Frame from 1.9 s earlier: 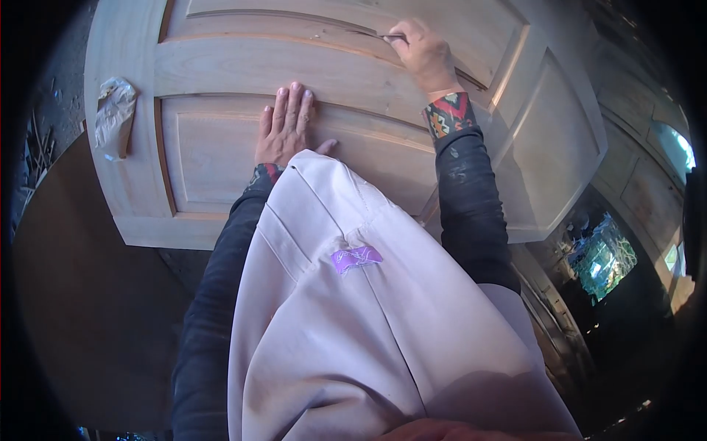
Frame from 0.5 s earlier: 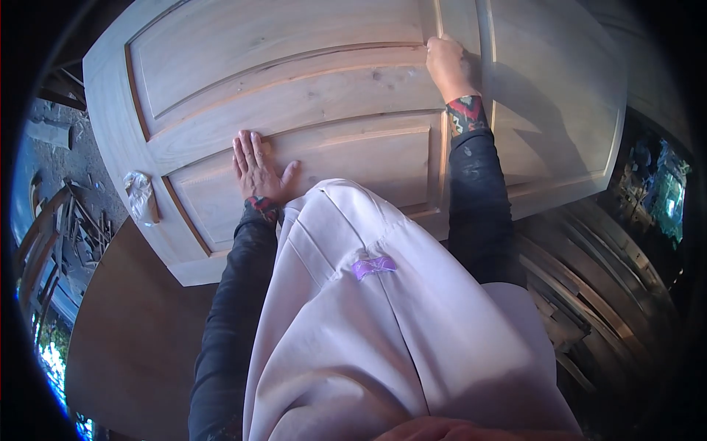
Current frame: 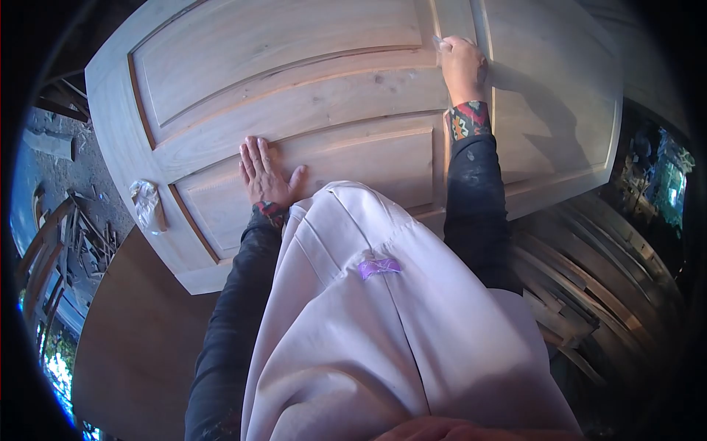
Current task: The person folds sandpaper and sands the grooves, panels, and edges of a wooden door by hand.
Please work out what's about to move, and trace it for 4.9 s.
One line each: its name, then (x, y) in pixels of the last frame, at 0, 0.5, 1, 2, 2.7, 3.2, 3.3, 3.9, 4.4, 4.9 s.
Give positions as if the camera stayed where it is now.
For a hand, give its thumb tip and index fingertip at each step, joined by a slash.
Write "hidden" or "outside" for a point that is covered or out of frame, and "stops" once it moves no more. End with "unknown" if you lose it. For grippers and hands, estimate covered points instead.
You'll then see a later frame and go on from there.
folded dark sandpaper: (439, 43) (419, 47) (425, 52) (316, 64) (420, 68) (426, 73) (364, 68) (433, 73) (432, 66) (409, 78)
left hand: (302, 167)/(259, 139) (294, 163)/(253, 135) (226, 92)/(183, 89) stops
right hand: (427, 46)/(429, 47) (426, 52)/(426, 47) (398, 61)/(400, 59) (313, 78)/(317, 79) (410, 77)/(419, 63) (396, 89)/(395, 70) (365, 93)/(363, 73) (404, 88)/(409, 71) (407, 87)/(410, 66) (379, 97)/(383, 76)

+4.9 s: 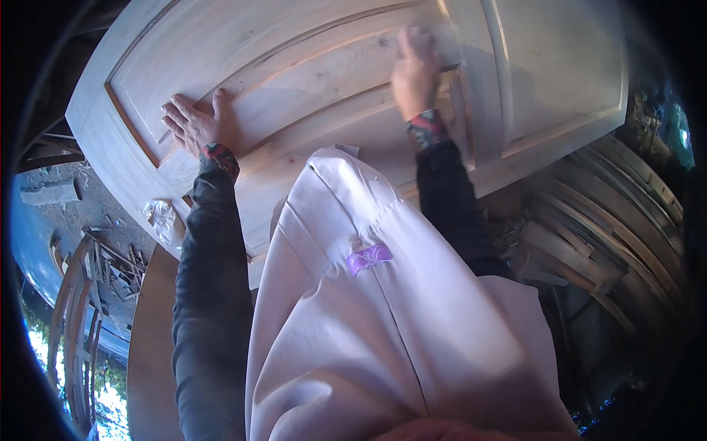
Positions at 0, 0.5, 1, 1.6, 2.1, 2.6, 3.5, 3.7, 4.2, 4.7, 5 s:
folded dark sandpaper: (416, 36) (394, 46) (340, 62) (428, 38) (345, 58) (320, 60) (377, 39) (315, 83) (334, 81) (352, 73) (307, 96)
right hand: (388, 61)/(387, 38) (375, 79)/(373, 56) (332, 98)/(332, 74) (410, 62)/(407, 41) (337, 100)/(333, 76) (315, 100)/(310, 79) (358, 78)/(354, 55) (338, 113)/(324, 90) (350, 116)/(343, 94) (354, 110)/(351, 86) (321, 126)/(313, 101)

